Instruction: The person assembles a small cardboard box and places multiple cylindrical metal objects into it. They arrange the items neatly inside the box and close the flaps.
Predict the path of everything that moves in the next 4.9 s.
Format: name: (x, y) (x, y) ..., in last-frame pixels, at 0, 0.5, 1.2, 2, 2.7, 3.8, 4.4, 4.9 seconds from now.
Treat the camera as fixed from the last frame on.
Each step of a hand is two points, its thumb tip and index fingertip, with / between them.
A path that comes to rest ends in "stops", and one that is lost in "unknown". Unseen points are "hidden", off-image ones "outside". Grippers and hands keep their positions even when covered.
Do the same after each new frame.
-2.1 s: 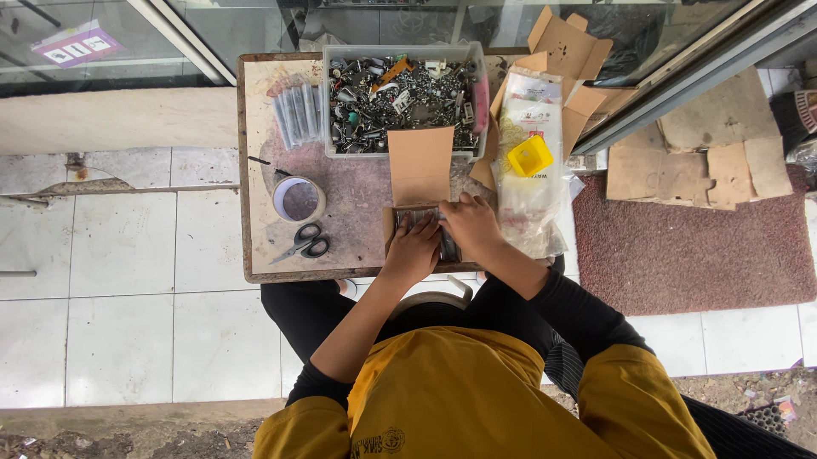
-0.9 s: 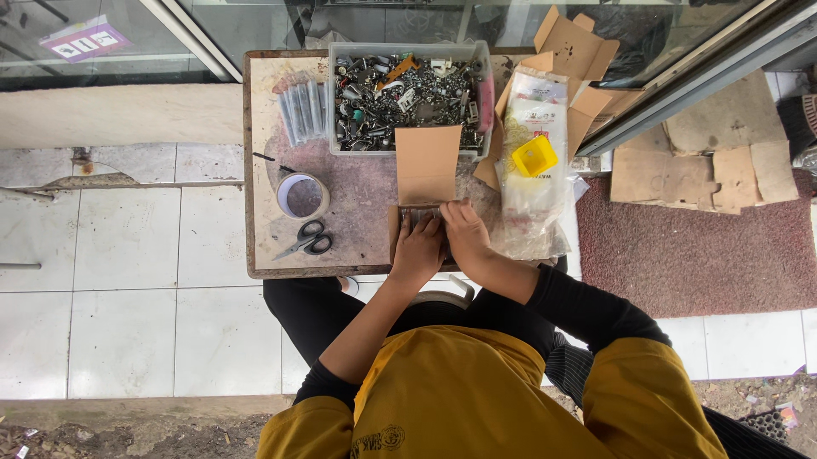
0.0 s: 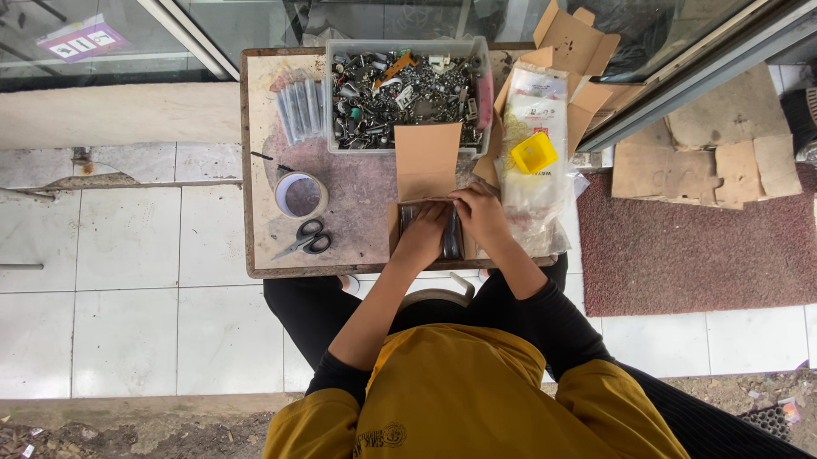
bunch of wrapped metal cylinders: (291, 112) (291, 112) (291, 112) (291, 103) (288, 105) (316, 158) (256, 179) (264, 192)
clear plastic bag: hidden hidden hidden hidden hidden (284, 147) (278, 159) (282, 166)
left hand: (441, 231)/(452, 206) (447, 251)/(440, 233) (295, 120)/(276, 119) (310, 114)/(287, 124) (299, 119)/(284, 121) (322, 162)/(321, 165) (260, 174)/(256, 169) (275, 177)/(270, 181)
right hand: (455, 202)/(449, 195) (455, 201)/(451, 197) (506, 200)/(495, 188) (498, 207)/(493, 193) (501, 211)/(493, 198) (417, 201)/(406, 199) (425, 198)/(416, 198) (408, 202)/(398, 198)

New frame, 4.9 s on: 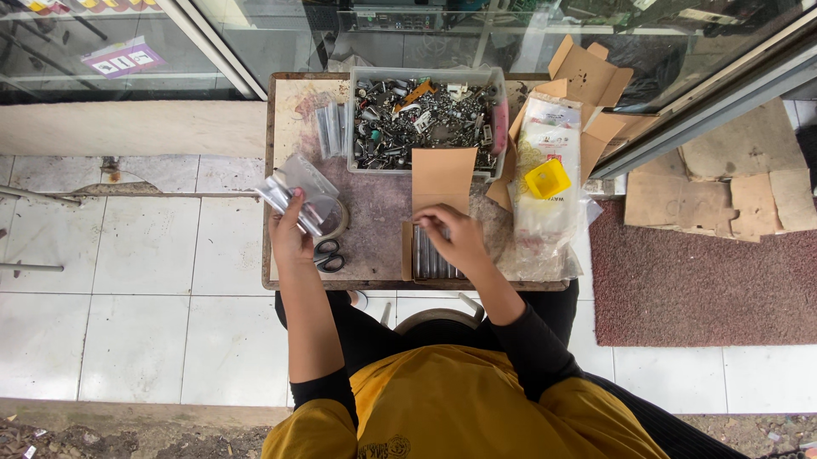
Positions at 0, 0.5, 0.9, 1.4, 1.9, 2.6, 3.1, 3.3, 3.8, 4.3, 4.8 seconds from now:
bunch of wrapped metal cylinders: (288, 205) (315, 194) (319, 195) (302, 208) (329, 223) (361, 243) (387, 257) (396, 269) (382, 269) (384, 269) (375, 271)
wrapped metal cylinder: hidden hidden hidden hidden hidden (368, 224) (401, 242) (431, 229) (422, 250) stops
clear plastic bag: (308, 181) (337, 181) (340, 171) (352, 165) (330, 181) stops
left hand: (299, 191)/(294, 195) (324, 175)/(327, 186) (329, 182)/(331, 190) (308, 192)/(309, 190) (345, 214)/(339, 209) (370, 222)/(374, 222) (412, 252)/(412, 254) (415, 256)/(424, 255) (408, 259)/(401, 260) (406, 258)/(401, 256) (382, 253)/(388, 248)
right hand: (426, 221)/(416, 216) (354, 187)/(343, 177) (363, 182)/(352, 176) (375, 168)/(372, 162) (343, 213)/(346, 205) (380, 231)/(381, 233) (400, 242)/(401, 236) (437, 217)/(443, 217) (422, 236)/(428, 233) (422, 251)/(427, 228) (424, 262)/(425, 239)

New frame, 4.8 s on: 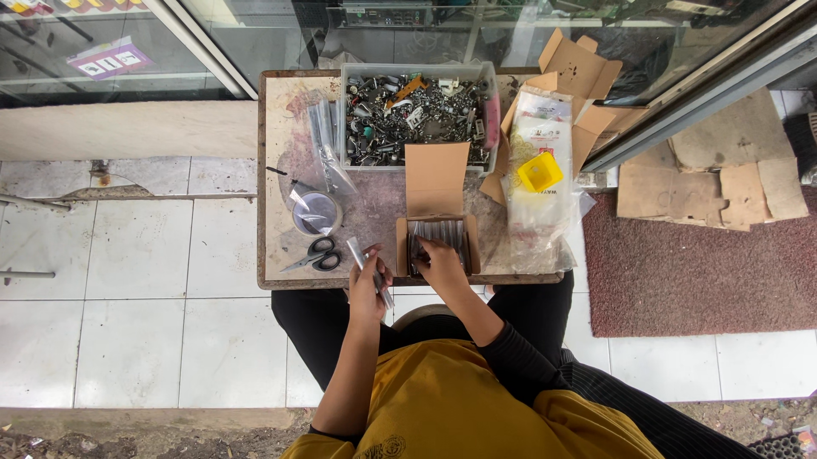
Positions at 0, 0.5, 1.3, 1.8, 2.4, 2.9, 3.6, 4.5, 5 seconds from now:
bunch of wrapped metal cylinders: (369, 269) (371, 263) (388, 243) (383, 247) (376, 251) (405, 255) (431, 246) hidden hidden
wrapped metal cylinder: hidden (390, 264) (423, 246) (422, 246) (421, 245) hidden hidden hidden hidden
left hand: (375, 251)/(381, 246) (377, 256)/(380, 236) (404, 243)/(391, 233) (406, 239)/(406, 238) (367, 243)/(386, 235) (396, 251)/(408, 240) (423, 255)/(420, 241) (423, 260)/(419, 236) (330, 168)/(309, 171)
right hand: (417, 258)/(418, 236) (401, 276)/(399, 250) (424, 253)/(428, 224) (423, 252)/(424, 224) (423, 253)/(424, 243) (404, 262)/(403, 250) (432, 252)/(438, 219) (429, 251)/(428, 234) (424, 258)/(430, 248)

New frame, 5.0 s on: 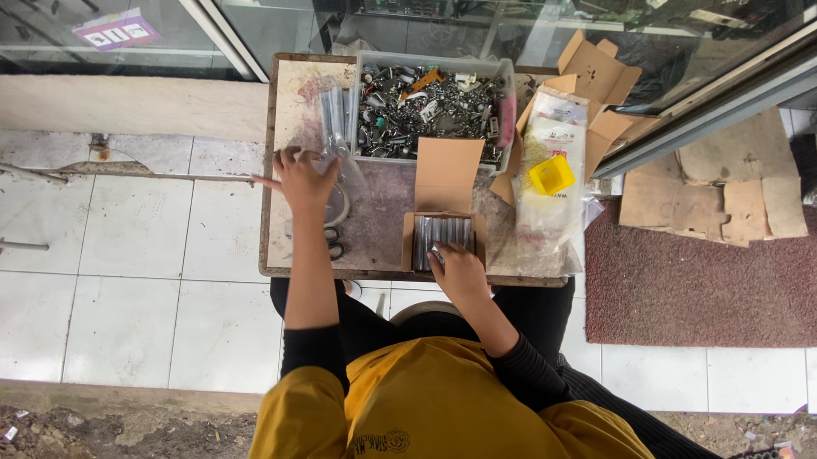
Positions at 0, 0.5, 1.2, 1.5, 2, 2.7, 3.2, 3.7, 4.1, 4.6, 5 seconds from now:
bunch of wrapped metal cylinders: (334, 112) (334, 112) (332, 108) (332, 103) (324, 107) (298, 148) (376, 223) (390, 217) (388, 221) (389, 229) (389, 232)
clear plastic bag: (331, 172) (271, 207) stops
left hand: (341, 158)/(319, 160) (258, 183)/(251, 189) (349, 120)/(320, 125) (352, 115)/(311, 112) (343, 124)/(310, 112) (315, 132)/(287, 137) (391, 219)/(381, 211) (398, 227)/(383, 219) (397, 229)/(382, 223) (385, 214)/(368, 196) (372, 224)/(360, 206)
right hand: (431, 256)/(436, 245) (438, 253)/(435, 234) (447, 249)/(437, 237) (453, 247)/(443, 233) (460, 245)/(450, 233) (464, 242)/(456, 230) (434, 242)/(435, 227) stops

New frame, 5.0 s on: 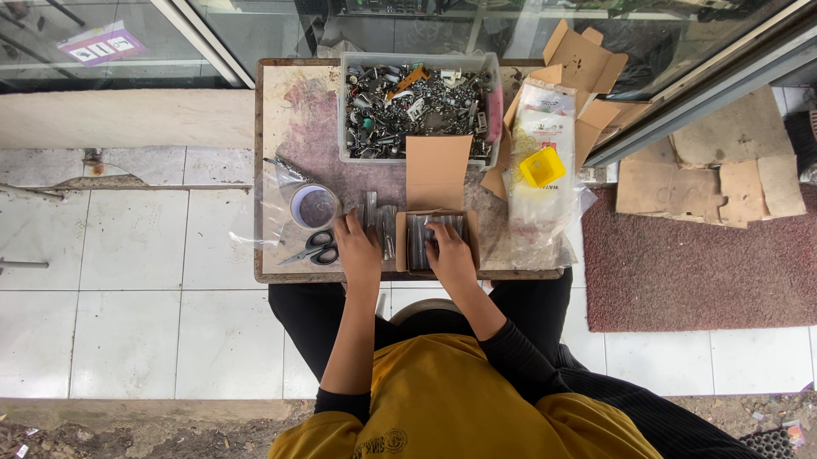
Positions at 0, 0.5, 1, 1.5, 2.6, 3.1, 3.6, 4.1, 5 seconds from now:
wrapped metal cylinder: (360, 219) (369, 214) (440, 238) (447, 249) (440, 239) hidden hidden hidden hidden
wrapped metal cylinder: hidden hidden hidden hidden hidden hidden (379, 236) (386, 236) (446, 238)
left hand: (367, 227)/(355, 208) (368, 229)/(363, 214) (438, 259)/(429, 229) (425, 267)/(444, 232) (431, 264)/(432, 239) (430, 253)/(432, 223) (378, 252)/(368, 241) (389, 268)/(381, 250) (442, 263)/(436, 251)
right hand: (431, 242)/(429, 228) (435, 262)/(425, 247) (442, 249)/(444, 255) (444, 248)/(447, 242) (438, 245)/(439, 233) (439, 255)/(441, 241) (443, 246)/(435, 240) (427, 244)/(422, 233) (447, 226)/(447, 216)

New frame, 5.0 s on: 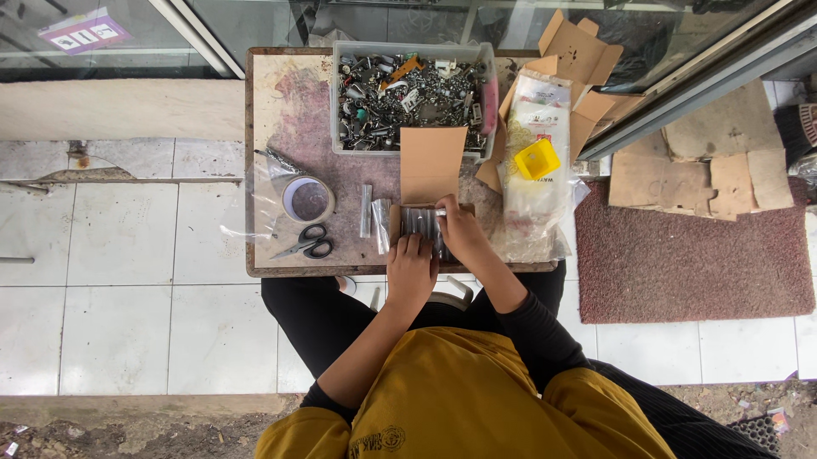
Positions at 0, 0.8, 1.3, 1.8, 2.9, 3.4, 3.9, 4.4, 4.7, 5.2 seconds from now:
wrapped metal cylinder: (365, 210) (365, 210) (366, 206) (394, 236) (441, 234) (440, 239) (439, 238) hidden hidden hidden
left hand: (436, 255)/(430, 244) (414, 242)/(417, 225) (371, 221)/(356, 221) (402, 255)/(395, 247) (433, 261)/(435, 236) (432, 262)/(435, 235) (433, 260)/(434, 233) (437, 256)/(436, 240) (438, 254)/(440, 239) (376, 242)/(387, 226)
right hand: (441, 218)/(441, 208) (440, 255)/(438, 233) (441, 243)/(443, 232) (438, 236)/(433, 215) (442, 225)/(448, 211) (446, 225)/(452, 214) (445, 250)/(445, 221) (449, 248)/(440, 226) (469, 231)/(457, 213) (445, 252)/(444, 233)

